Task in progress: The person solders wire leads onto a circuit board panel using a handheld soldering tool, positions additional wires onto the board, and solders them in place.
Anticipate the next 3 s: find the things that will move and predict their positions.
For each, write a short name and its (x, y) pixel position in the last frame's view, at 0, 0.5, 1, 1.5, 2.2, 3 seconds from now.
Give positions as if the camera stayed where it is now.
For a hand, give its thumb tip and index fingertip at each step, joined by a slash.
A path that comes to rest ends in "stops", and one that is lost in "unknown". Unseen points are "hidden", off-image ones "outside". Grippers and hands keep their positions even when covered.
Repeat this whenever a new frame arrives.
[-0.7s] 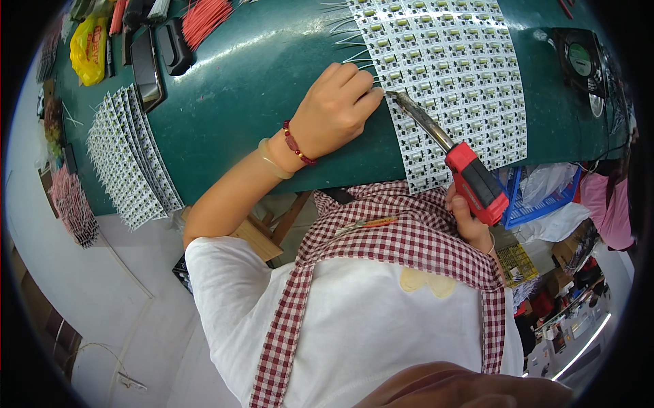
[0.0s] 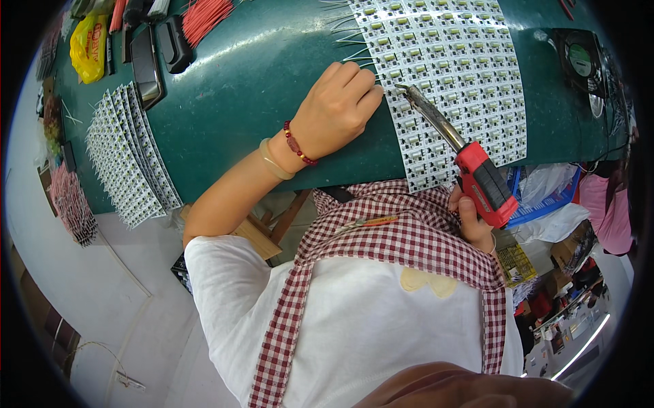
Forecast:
red and black soldering gun: (474, 170) (467, 166) (474, 157) (490, 155) (482, 158) (474, 164)
right hand: (454, 200)/(452, 195) (450, 197)/(450, 185) (463, 187)/(458, 168) (480, 188)/(474, 163) (465, 191)/(460, 169) (462, 196)/(457, 175)

